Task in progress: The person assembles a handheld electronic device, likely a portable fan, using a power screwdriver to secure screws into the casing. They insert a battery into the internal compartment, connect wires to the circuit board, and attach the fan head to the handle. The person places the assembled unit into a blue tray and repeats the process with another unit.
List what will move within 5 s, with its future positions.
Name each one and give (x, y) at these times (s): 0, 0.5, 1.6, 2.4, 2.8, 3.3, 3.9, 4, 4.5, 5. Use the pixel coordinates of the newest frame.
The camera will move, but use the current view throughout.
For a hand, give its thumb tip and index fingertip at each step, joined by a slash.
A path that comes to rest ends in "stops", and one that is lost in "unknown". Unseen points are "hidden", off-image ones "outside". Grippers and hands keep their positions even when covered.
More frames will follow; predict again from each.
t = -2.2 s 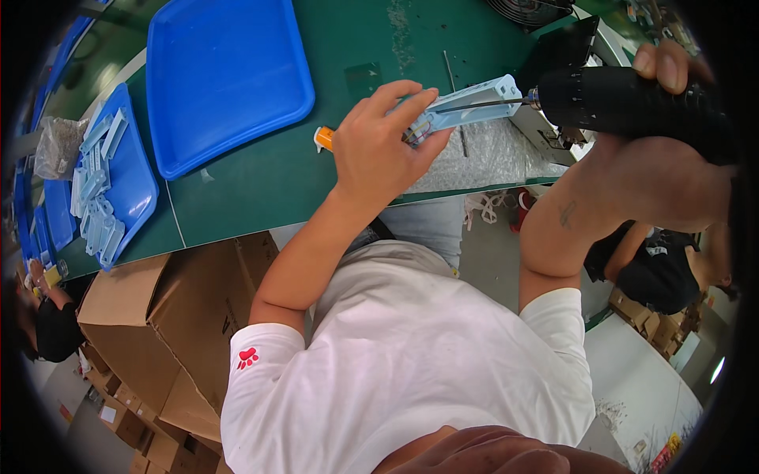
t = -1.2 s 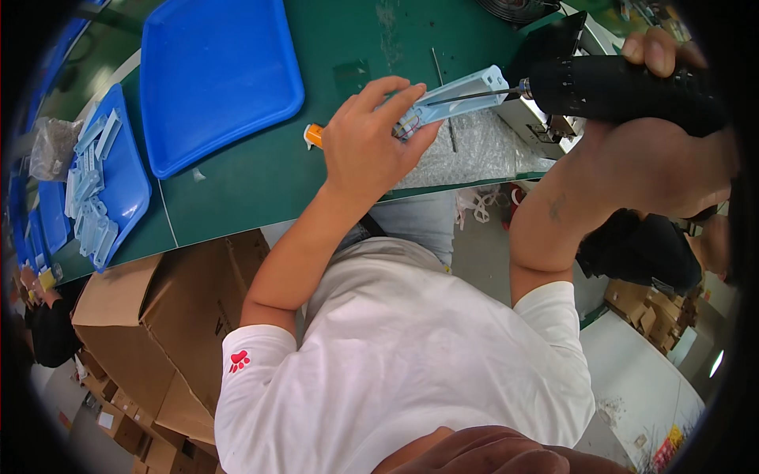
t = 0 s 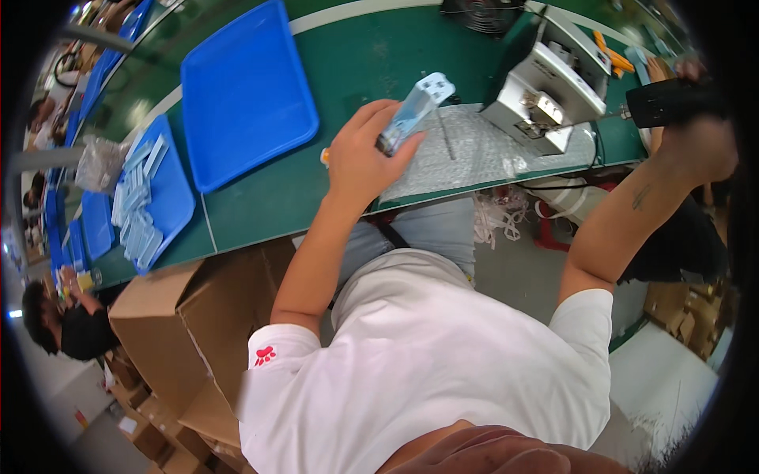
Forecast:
black power screwdriver: (694, 91) (632, 48) (662, 50) stops
light blue handle casing: (417, 105) (404, 133) (404, 128) (404, 128) (404, 128) (404, 128) (398, 145) (396, 153) (404, 117) (385, 85)
light blue fan head: (389, 141) (375, 147) (385, 133) (385, 133) (385, 133) (385, 133) (385, 133) (385, 133) (376, 131) (396, 120)
black circuit board with orange battery: (326, 156) (326, 156) (373, 192) (371, 193) (371, 191) (370, 190) stops
left hand: (420, 139)/(402, 110) (402, 166)/(376, 113) (377, 169)/(381, 161) (367, 170)/(368, 162) (357, 163)/(363, 156) (362, 162)/(363, 156) (353, 148)/(351, 141) (355, 154)/(356, 143) (384, 139)/(383, 110) (415, 138)/(409, 99)

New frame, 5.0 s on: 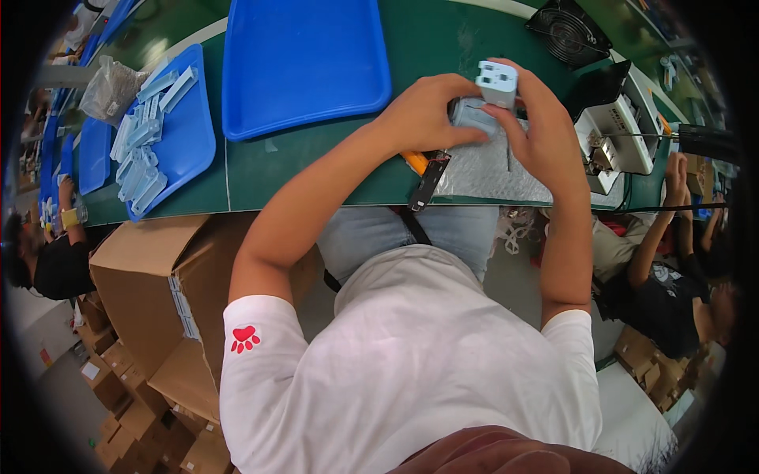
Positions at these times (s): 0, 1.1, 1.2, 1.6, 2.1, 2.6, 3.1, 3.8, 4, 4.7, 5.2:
light blue handle casing: (498, 85) (522, 48) (517, 39) (508, 35) (516, 31) (524, 28) stops
light blue handle casing: (178, 89) (178, 89) (178, 89) (178, 89) (178, 89) (195, 92) outside (531, 69) (544, 76) (555, 120) (545, 125)
light blue fan head: (473, 118) (485, 118) (487, 118) (480, 120) (491, 112) (483, 109) (473, 105) (455, 114) (452, 114) (427, 121) (456, 138)
left hand: (482, 141)/(482, 100) (495, 140)/(496, 101) (496, 140)/(496, 103) (487, 144)/(491, 99) (497, 139)/(498, 96) (495, 127)/(505, 95) (491, 119)/(493, 88) (457, 95)/(452, 93) (457, 98)/(451, 93) (453, 112)/(447, 103) (477, 175)/(468, 109)
right hand: (485, 108)/(495, 67) (529, 40)/(539, 13) (524, 25)/(532, 3) (496, 31)/(496, 3) (315, 29)/(289, 18) (210, 93)/(197, 78) outside (552, 74)/(533, 51) (552, 87)/(552, 55) (523, 130)/(581, 84) (521, 145)/(560, 85)

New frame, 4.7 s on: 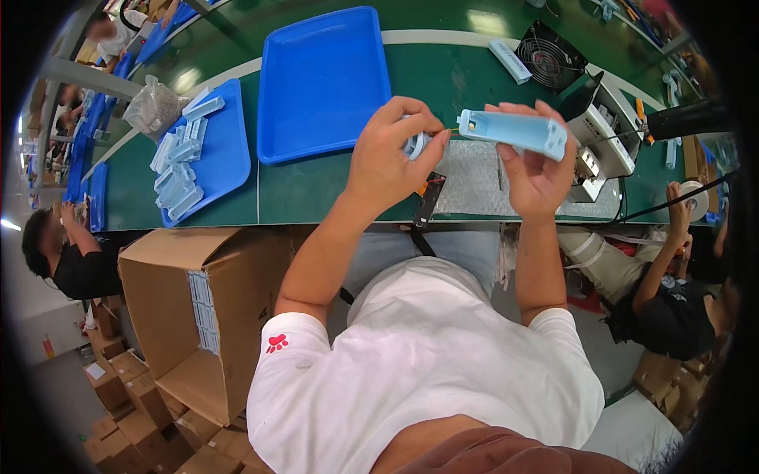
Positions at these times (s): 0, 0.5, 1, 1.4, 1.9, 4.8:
light blue handle casing: (512, 130) (508, 137) (504, 151) (504, 143) (507, 137) (518, 144)
light blue fan head: (415, 143) (436, 154) (453, 162) (463, 162) (466, 158) (470, 151)
left hand: (440, 138)/(436, 131) (463, 188)/(451, 134) (481, 195)/(473, 133) (486, 190)/(482, 127) (488, 181)/(487, 130) (492, 164)/(491, 137)
right hand: (494, 145)/(535, 98) (494, 158)/(520, 103) (490, 173)/(509, 121) (494, 167)/(515, 118) (497, 162)/(512, 114) unknown

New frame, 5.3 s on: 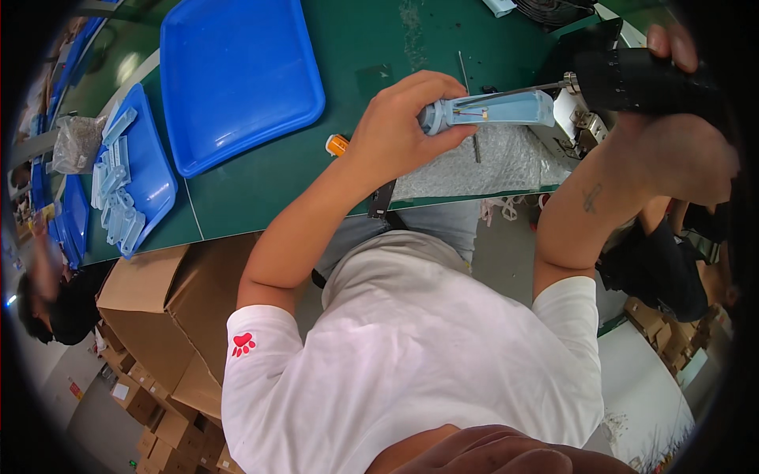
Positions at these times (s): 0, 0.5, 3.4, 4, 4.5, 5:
black power screwdriver: (640, 81) (637, 93) hidden (646, 138) (680, 217) (712, 172)
light blue handle casing: (500, 109) (499, 114) (501, 114) (501, 116) (479, 94) (483, 99)

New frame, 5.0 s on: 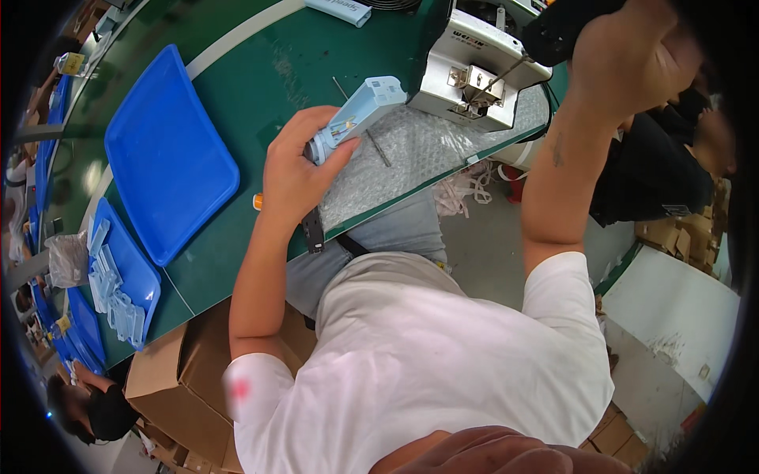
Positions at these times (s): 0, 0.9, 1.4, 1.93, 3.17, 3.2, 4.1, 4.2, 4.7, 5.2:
black power screwdriver: (575, 24) (519, 45) (506, 42) (507, 55) outside stops
light blue handle casing: (364, 109) (374, 119) (374, 119) (373, 121) (309, 116) (308, 114) (297, 89) (260, 135) stops
light blue fan head: (320, 147) (339, 150) (340, 150) (337, 153) (321, 146) (321, 145) (304, 139) (281, 143) stops
left hand: (353, 144)/(341, 118) (365, 148)/(354, 122) (365, 148)/(353, 121) (363, 150)/(351, 123) (331, 142)/(314, 108) (332, 141)/(314, 106) (283, 139)/(283, 125) (291, 146)/(289, 130) (275, 162)/(251, 137) (306, 214)/(275, 191)

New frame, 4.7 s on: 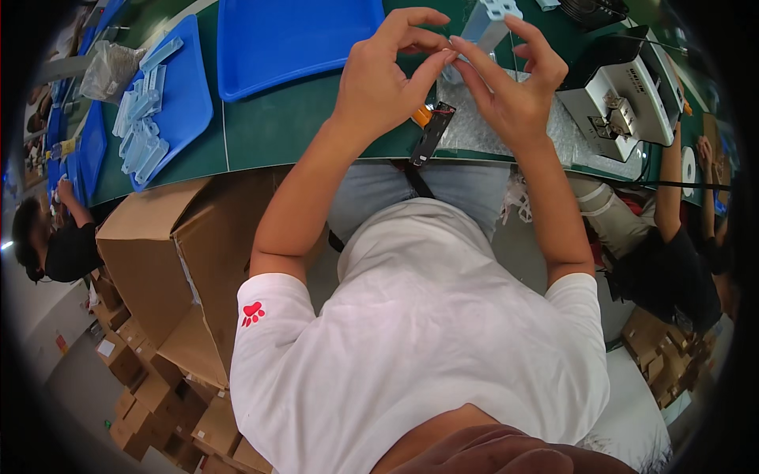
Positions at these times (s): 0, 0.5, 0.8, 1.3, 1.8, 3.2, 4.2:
black circuit board with orange battery: (432, 129) (432, 129) (434, 119) (432, 117) (403, 101) (382, 77) (403, 71)
left hand: (445, 57)/(439, 22) (431, 122)/(419, 83) (443, 130)/(430, 106) (432, 125)/(425, 111) (366, 88)/(377, 80) (337, 49)/(362, 36) (393, 66)/(384, 43)
right hand: (461, 58)/(456, 40) (457, 74)/(458, 62) (459, 71)/(455, 56) (458, 75)/(457, 59) (435, 69)/(437, 56) unknown

